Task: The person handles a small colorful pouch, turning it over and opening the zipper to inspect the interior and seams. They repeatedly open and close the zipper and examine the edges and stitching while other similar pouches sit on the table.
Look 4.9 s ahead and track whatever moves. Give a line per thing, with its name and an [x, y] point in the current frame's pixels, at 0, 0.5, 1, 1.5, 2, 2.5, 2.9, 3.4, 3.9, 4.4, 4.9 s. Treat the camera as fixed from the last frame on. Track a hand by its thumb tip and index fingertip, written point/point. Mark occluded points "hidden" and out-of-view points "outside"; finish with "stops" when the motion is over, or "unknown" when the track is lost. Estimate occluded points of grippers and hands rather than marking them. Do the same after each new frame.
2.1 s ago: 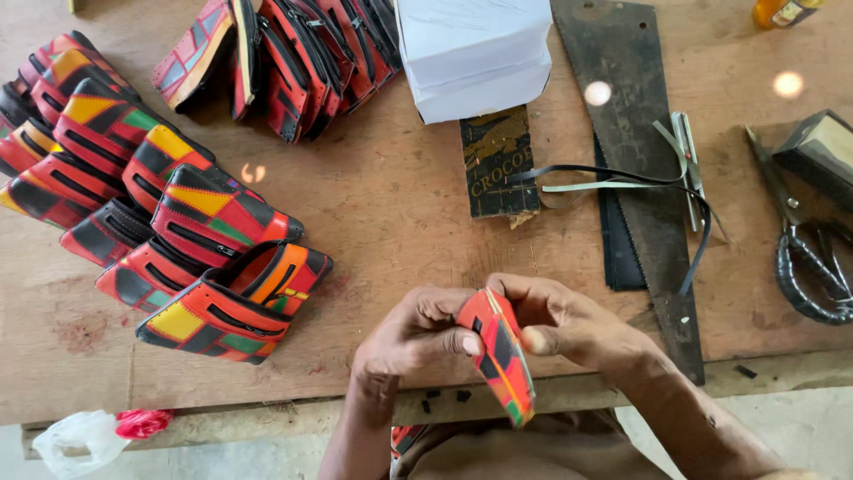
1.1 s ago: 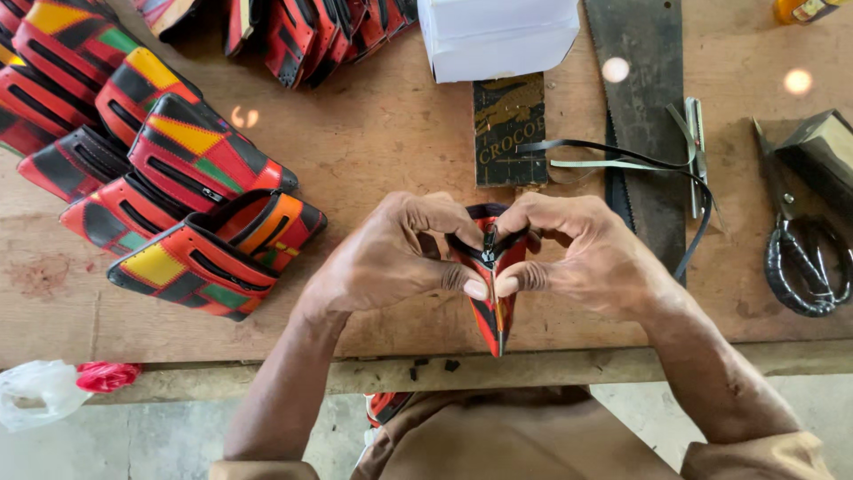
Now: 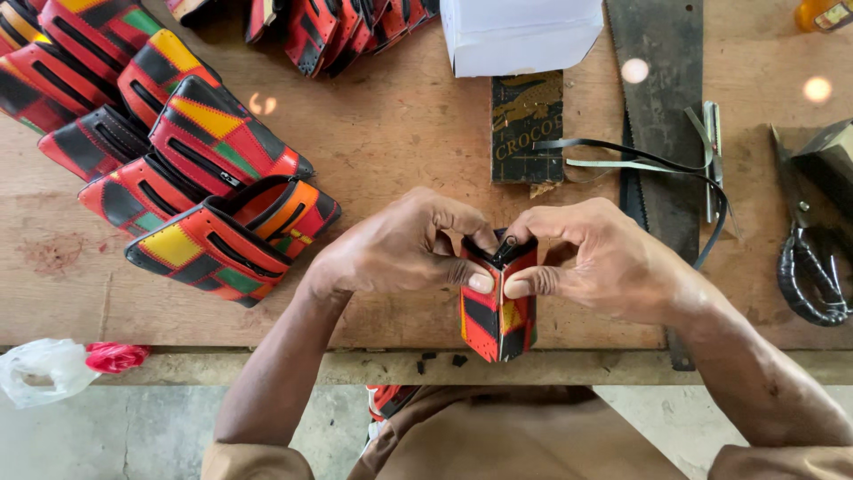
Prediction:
colorful patchwork leather pouch: [497, 300] [496, 294] [503, 289] [511, 278] [500, 300] [500, 290] [501, 284] [500, 279] [494, 276] [495, 274] [501, 276]
left hand: [487, 285]/[497, 255] [478, 272]/[491, 263] [487, 280]/[488, 259] [500, 261]/[505, 223] [488, 284]/[499, 270] [488, 274]/[472, 234] [485, 272]/[484, 233] [488, 271]/[470, 236] [486, 264]/[479, 226] [492, 273]/[482, 233] [487, 274]/[474, 240]
right hand: [512, 294]/[505, 262] [508, 275]/[503, 270] [512, 266]/[507, 263] [527, 238]/[510, 226] [514, 283]/[514, 274] [510, 274]/[523, 261] [508, 264]/[512, 251] [519, 271]/[520, 254] [514, 253]/[506, 243] [516, 281]/[494, 266] [531, 272]/[511, 273]

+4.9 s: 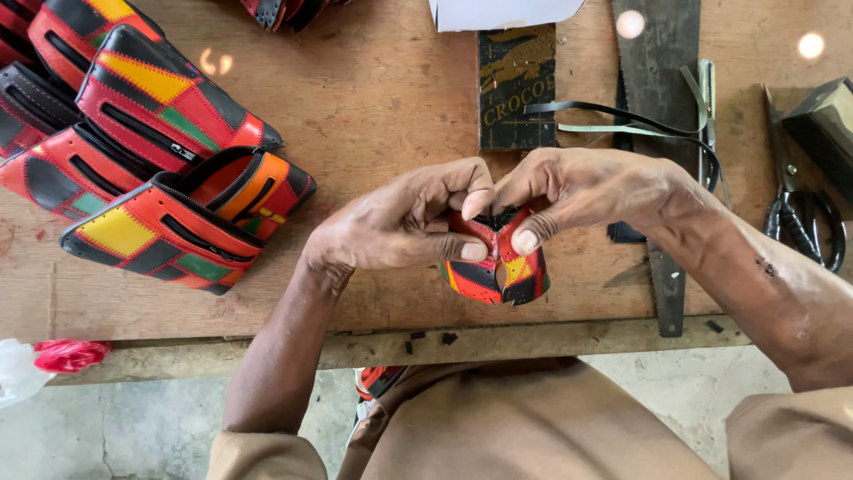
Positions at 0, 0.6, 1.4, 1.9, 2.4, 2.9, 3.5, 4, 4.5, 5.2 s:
colorful patchwork leather pouch: [496, 257] [493, 249] [489, 237] [468, 202] [429, 137] [429, 133] [439, 192] [444, 191] [444, 185] [448, 207]
left hand: [482, 256]/[467, 219] [488, 252]/[467, 199] [479, 239]/[454, 184] [437, 186]/[424, 139] [382, 176]/[360, 149] [399, 164]/[359, 152] [427, 203]/[405, 142] [428, 194]/[405, 166] [431, 214]/[429, 191] [433, 199]/[440, 199]
right hand: [528, 252]/[504, 253] [518, 261]/[491, 232] [501, 234]/[496, 219] [500, 178]/[491, 117] [438, 167]/[429, 134] [446, 162]/[447, 130] [443, 199]/[429, 157] [445, 211]/[427, 151] [472, 249]/[461, 191] [474, 200]/[469, 200]

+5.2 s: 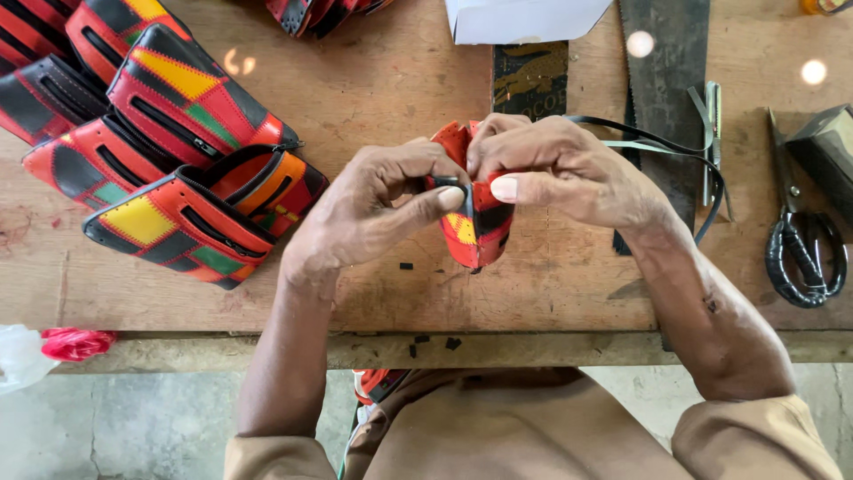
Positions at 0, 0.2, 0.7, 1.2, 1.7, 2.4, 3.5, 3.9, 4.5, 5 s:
colorful patchwork leather pouch: [471, 207] [477, 215] [483, 227] [486, 211] [495, 220] [499, 215] [508, 209] [495, 179] [476, 181] [469, 179]
left hand: [457, 198]/[463, 198] [467, 216]/[469, 210] [477, 227]/[474, 222] [479, 234]/[486, 224] [487, 245]/[488, 224] [490, 226]/[491, 215] [496, 229]/[507, 162] [463, 186]/[461, 158] [484, 214]/[488, 195] [489, 200]/[494, 190]
right hand: [497, 200]/[490, 201] [493, 213]/[507, 213] [500, 239]/[530, 230] [504, 247]/[502, 228] [514, 252]/[516, 221] [517, 232]/[525, 211] [530, 234]/[528, 184] [572, 172]/[604, 126] [533, 210]/[559, 172] [516, 216]/[539, 167]

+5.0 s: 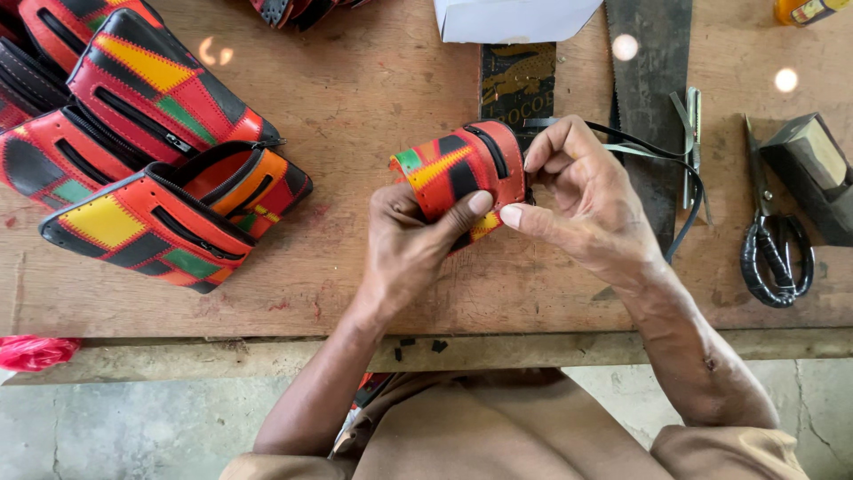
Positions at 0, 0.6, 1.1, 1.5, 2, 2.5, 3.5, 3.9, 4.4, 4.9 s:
colorful patchwork leather pouch: [464, 180] [462, 189] [465, 184] [497, 203] [482, 252] [483, 262] [481, 241] [484, 239] [464, 181] [467, 187]
left hand: [485, 201]/[488, 191] [477, 206]/[471, 178] [445, 195]/[459, 167] [475, 289]/[496, 276] [487, 237]/[474, 203] [490, 254]/[484, 241] [482, 224]/[483, 204] [479, 236]/[484, 207] [449, 216]/[440, 187] [460, 221]/[469, 210]
right hand: [512, 219]/[536, 169] [510, 220]/[524, 187] [510, 209]/[536, 176] [544, 165]/[510, 160] [506, 239]/[503, 224] [512, 245]/[522, 245] [506, 245]/[509, 220] [505, 248]/[509, 220] [531, 190]/[565, 122] [492, 211]/[510, 164]

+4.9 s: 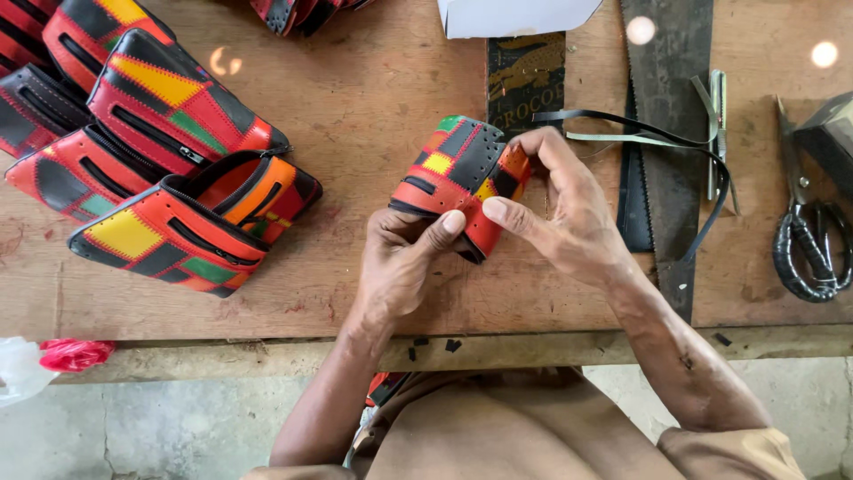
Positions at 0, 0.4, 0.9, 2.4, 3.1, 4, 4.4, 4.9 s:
colorful patchwork leather pouch: [464, 184] [465, 182] [487, 191] [471, 216] [471, 215] [473, 207] [469, 205] [467, 201]
left hand: [458, 219]/[468, 207] [465, 212]/[468, 197] [474, 255]/[474, 260] [469, 207]/[473, 201] [468, 209]/[473, 202] [466, 193]/[465, 185] [469, 184]/[477, 174] [457, 197]/[465, 174]
right hand: [489, 208]/[508, 159] [487, 199]/[502, 170] [503, 229]/[500, 195] [499, 209]/[507, 208] [497, 212]/[510, 205] [492, 201]/[504, 187] [489, 193]/[498, 186] [485, 202]/[496, 182]

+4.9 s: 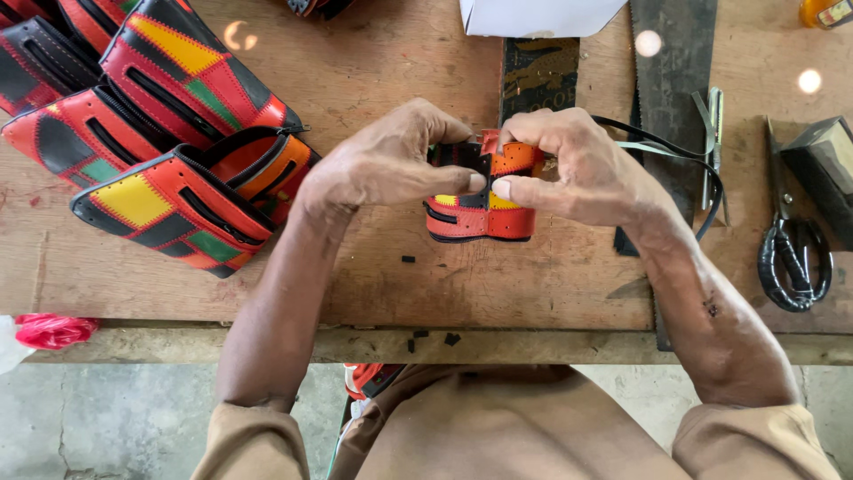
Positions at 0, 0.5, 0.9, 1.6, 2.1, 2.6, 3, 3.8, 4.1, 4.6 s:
colorful patchwork leather pouch: [482, 193] [485, 194] [479, 201] [493, 161] [498, 173] [522, 221] [505, 230] [505, 240] stops
left hand: [474, 188]/[481, 168] [487, 160]/[493, 163] [472, 171]/[465, 172] [463, 177]/[470, 163] [477, 209]/[478, 181] [504, 257]/[501, 208] [452, 169]/[492, 166] [503, 199]/[505, 166] stops
right hand: [501, 194]/[511, 176] [509, 165]/[514, 169] [487, 178]/[508, 177] [529, 199]/[528, 184] [520, 218]/[511, 191] [580, 179]/[550, 164] [553, 198]/[520, 174] [521, 203]/[515, 169] stops

